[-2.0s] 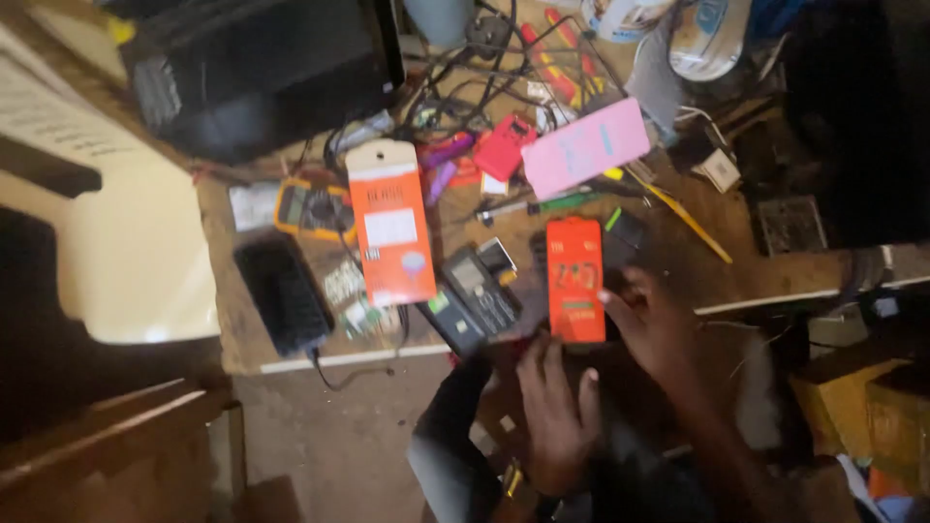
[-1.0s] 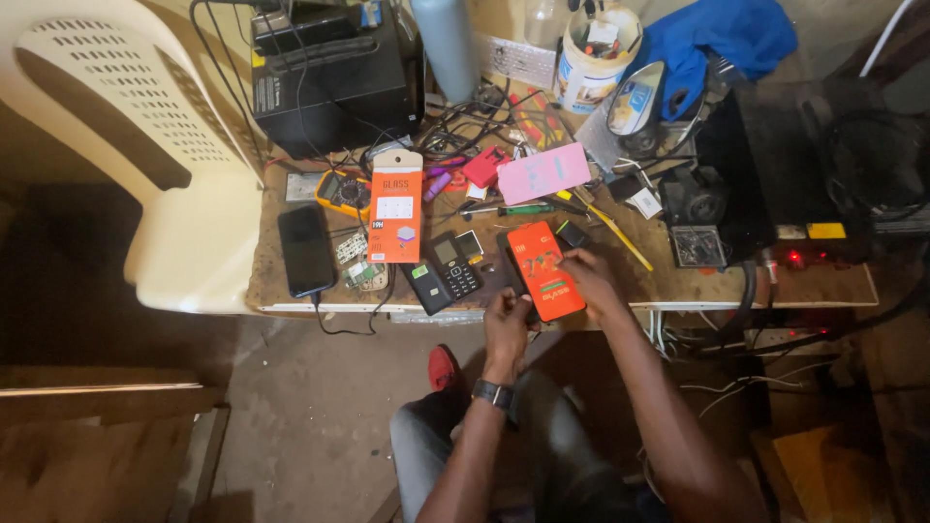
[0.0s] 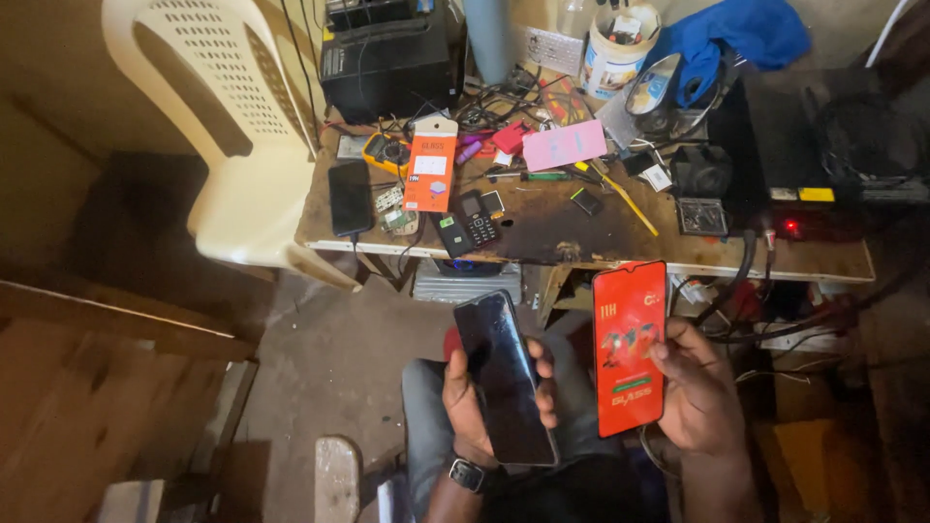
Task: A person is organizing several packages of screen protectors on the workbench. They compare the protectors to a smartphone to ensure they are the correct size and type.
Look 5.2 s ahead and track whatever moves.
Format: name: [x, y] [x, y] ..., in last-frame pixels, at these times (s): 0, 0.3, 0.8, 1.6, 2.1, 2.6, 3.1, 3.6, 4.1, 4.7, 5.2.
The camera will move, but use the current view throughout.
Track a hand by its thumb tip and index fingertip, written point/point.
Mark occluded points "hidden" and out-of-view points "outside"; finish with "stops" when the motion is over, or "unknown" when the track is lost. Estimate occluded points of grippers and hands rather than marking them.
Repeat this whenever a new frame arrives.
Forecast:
red-backed glass screen protector: [629, 347] [630, 359] [606, 380] [578, 384] [571, 394] [576, 399] [553, 415] [536, 424] [530, 429] stops
black smartphone with cracked screen: [506, 379] [512, 392] [514, 381] [496, 394] [502, 405] [507, 416] [502, 423] [529, 423] [525, 427] stops
left hand: [458, 353]/[536, 352] [448, 370]/[549, 367] [451, 372]/[547, 344] [433, 380]/[521, 341] [443, 381]/[546, 347] [446, 390]/[552, 358] [460, 400]/[557, 374] [464, 404]/[556, 383] [461, 408]/[576, 389] [455, 411]/[570, 388] [453, 414]/[565, 395]
right hand: [660, 351]/[653, 346] [663, 365]/[657, 354] [643, 384]/[630, 370] [611, 397]/[604, 381] [600, 406]/[595, 385] [604, 407]/[609, 392] [577, 426]/[587, 395] [563, 433]/[576, 393] [553, 435]/[566, 409] [551, 443]/[557, 414] [539, 512]/[558, 425]

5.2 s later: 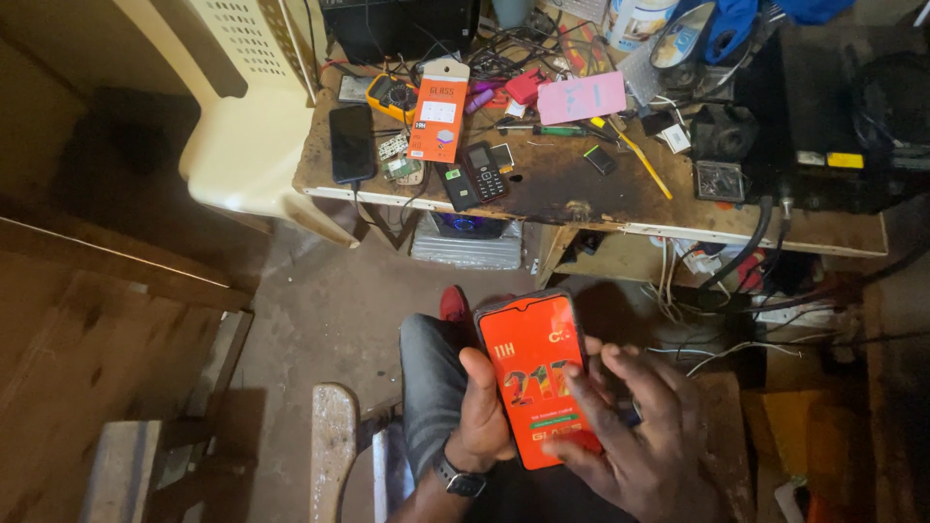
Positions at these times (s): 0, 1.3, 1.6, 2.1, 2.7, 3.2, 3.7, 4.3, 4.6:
red-backed glass screen protector: [539, 381] [535, 325] [534, 327] [532, 332] [531, 340] [530, 345] [532, 345] [542, 349] [546, 351]
black smartphone with cracked screen: [538, 379] [535, 326] [534, 329] [532, 332] [531, 340] [530, 345] [532, 345] [542, 349] [545, 349]
left hand: [462, 358]/[578, 345] [457, 274]/[582, 283] [452, 277]/[583, 287] [449, 287]/[583, 291] [445, 306]/[583, 296] [442, 311]/[580, 303] [449, 322]/[586, 306] [476, 325]/[596, 307] [467, 329]/[601, 308]
right hand: [549, 454]/[573, 371] [579, 436]/[596, 373] [591, 434]/[622, 405] [592, 436]/[601, 405] [592, 441]/[601, 392] [590, 438]/[599, 392] [593, 434]/[599, 391] [600, 433]/[611, 391] [604, 432]/[615, 393]

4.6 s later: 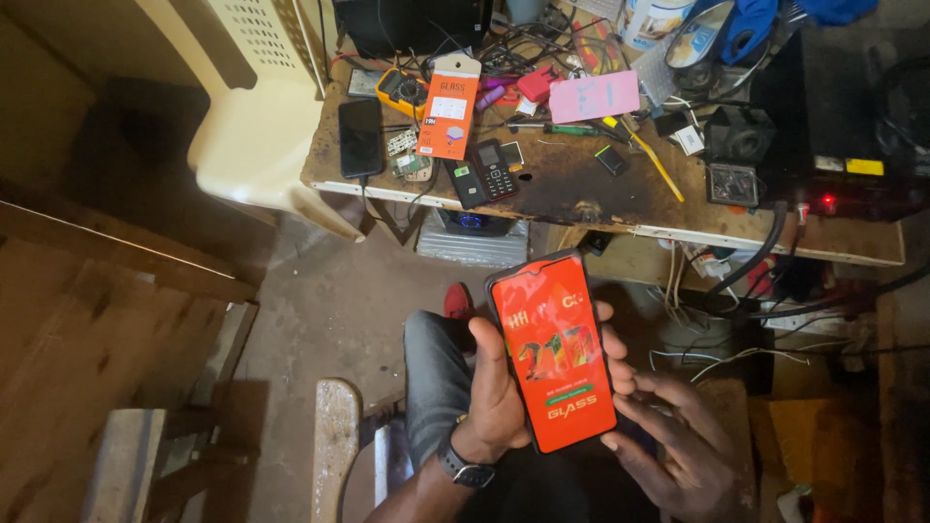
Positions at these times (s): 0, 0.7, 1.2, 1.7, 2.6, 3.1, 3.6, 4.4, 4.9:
red-backed glass screen protector: [552, 354] [546, 347] [549, 352] [545, 356] [545, 328] [546, 326] [544, 325] [608, 169] [613, 117]
black smartphone with cracked screen: [551, 353] [544, 347] [548, 352] [546, 356] [545, 330] [546, 328] [546, 324] [548, 208] [569, 182]
left hand: [472, 331]/[609, 313] [466, 312]/[597, 304] [465, 313]/[601, 310] [462, 320]/[599, 316] [465, 282]/[589, 286] [467, 281]/[591, 285] [472, 286]/[585, 283] [510, 183]/[553, 195] [549, 156]/[553, 171]
right hand: [608, 437]/[620, 398] [608, 436]/[618, 394] [614, 445]/[627, 405] [613, 448]/[627, 412] [612, 432]/[626, 397] [614, 426]/[628, 395] [606, 393]/[614, 357] [642, 190]/[645, 191] [627, 140]/[638, 135]

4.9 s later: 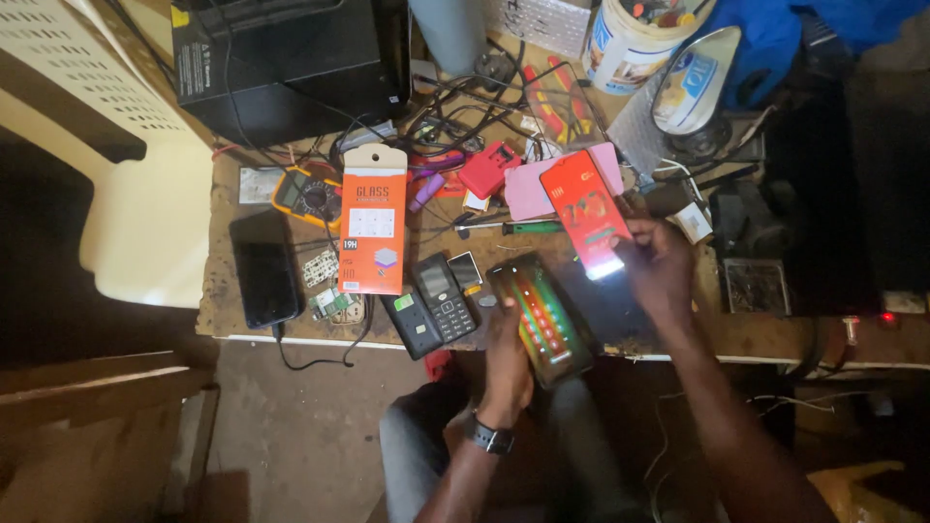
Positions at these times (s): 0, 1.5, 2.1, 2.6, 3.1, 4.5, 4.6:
red-backed glass screen protector: [589, 212] [588, 249] stops
black smartphone with cracked screen: [542, 318] [529, 298] [529, 356] stops
orange screen protector package: [373, 222] [371, 212] [423, 308] [394, 454] outside outside outside
white foam sleeve: hidden hidden hidden outside hidden [390, 435] [389, 369]
left hand: [511, 288]/[520, 288] [413, 236]/[341, 211] [420, 367]/[346, 327] [422, 481]/[343, 460] outside outside outside
right hand: [610, 241]/[624, 231] [543, 368]/[560, 322] [522, 437]/[517, 403] outside unknown

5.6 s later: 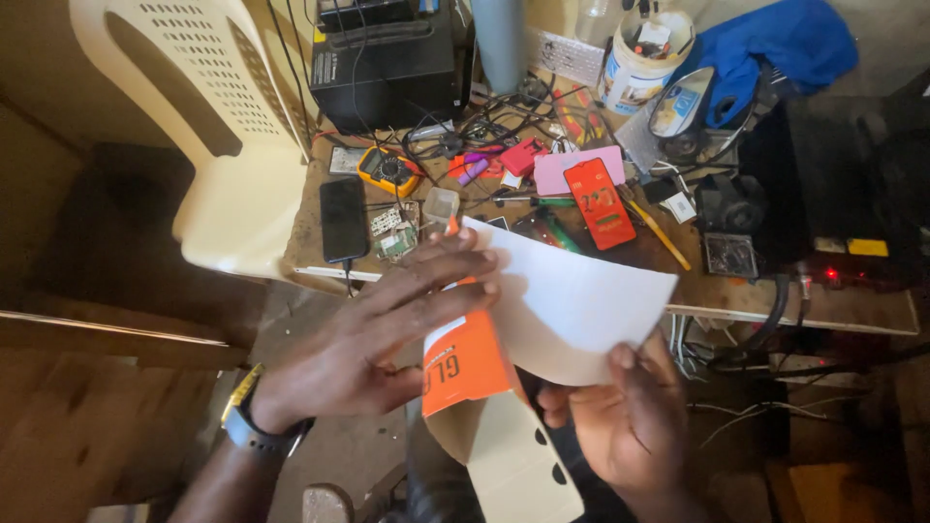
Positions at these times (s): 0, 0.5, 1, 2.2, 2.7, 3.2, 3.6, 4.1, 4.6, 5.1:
orange screen protector package: [472, 370] [501, 377] [476, 297] [491, 331] [513, 349] [512, 344] [515, 351] [510, 369] [525, 383] [523, 408]
white foam sleeve: [574, 305] [682, 284] [774, 351] [647, 309] [634, 306] [624, 314] [609, 326] [601, 354] [586, 381] [570, 393]
left hand: [448, 344]/[489, 295] [476, 367]/[510, 292] [436, 329]/[438, 241] [471, 374]/[461, 285] [510, 399]/[482, 309] [505, 391]/[472, 314] [509, 392]/[479, 318] [482, 417]/[481, 334] [485, 425]/[504, 345] [477, 453]/[514, 365]
right hand: [614, 351]/[600, 319] [775, 356]/[784, 282] [792, 360]/[914, 426] [718, 326]/[762, 325] [608, 328]/[639, 294] [587, 335]/[598, 301] [575, 345]/[577, 319] [591, 355]/[639, 293] [563, 391]/[548, 313] [564, 448]/[555, 430]

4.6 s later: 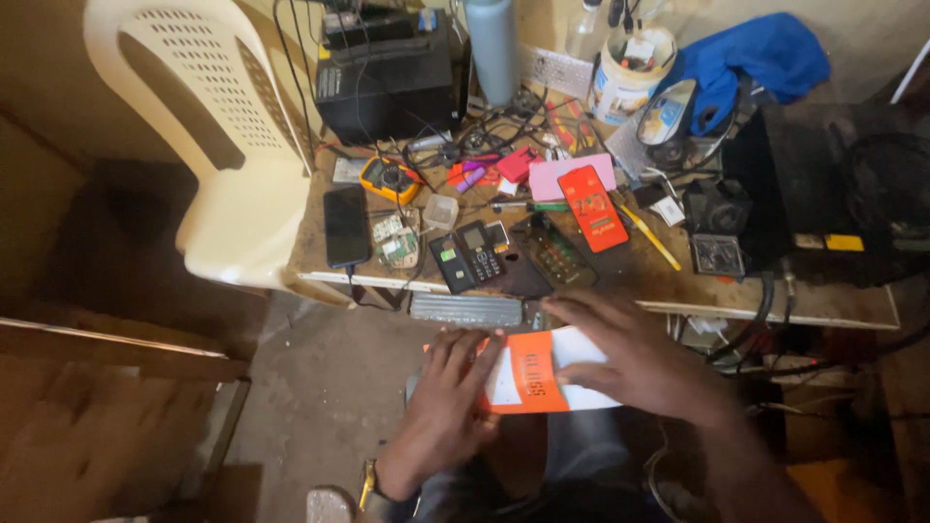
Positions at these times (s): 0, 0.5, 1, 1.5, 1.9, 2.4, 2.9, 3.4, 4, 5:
orange screen protector package: [523, 372] [522, 394] [520, 400] [511, 391] [509, 383] [520, 355] [525, 367] [524, 372] [512, 428] [529, 387]
white foam sleeve: [581, 368] [567, 379] hidden hidden hidden hidden hidden hidden hidden hidden
left hand: [486, 414]/[503, 335] [479, 440]/[513, 353] [487, 455]/[525, 374] [460, 398]/[537, 407] [467, 381]/[541, 387] [471, 354]/[552, 354] [475, 368]/[556, 367] [476, 376]/[560, 368] [502, 398]/[508, 384] [466, 375]/[582, 389]
right hand: [560, 377]/[544, 304] [561, 431]/[552, 415] [611, 396]/[557, 373] [622, 343]/[531, 335] [571, 318]/[545, 329] [562, 287]/[531, 274] [563, 282]/[553, 291] [570, 319]/[552, 328] [571, 355]/[550, 360] [662, 352]/[654, 309]

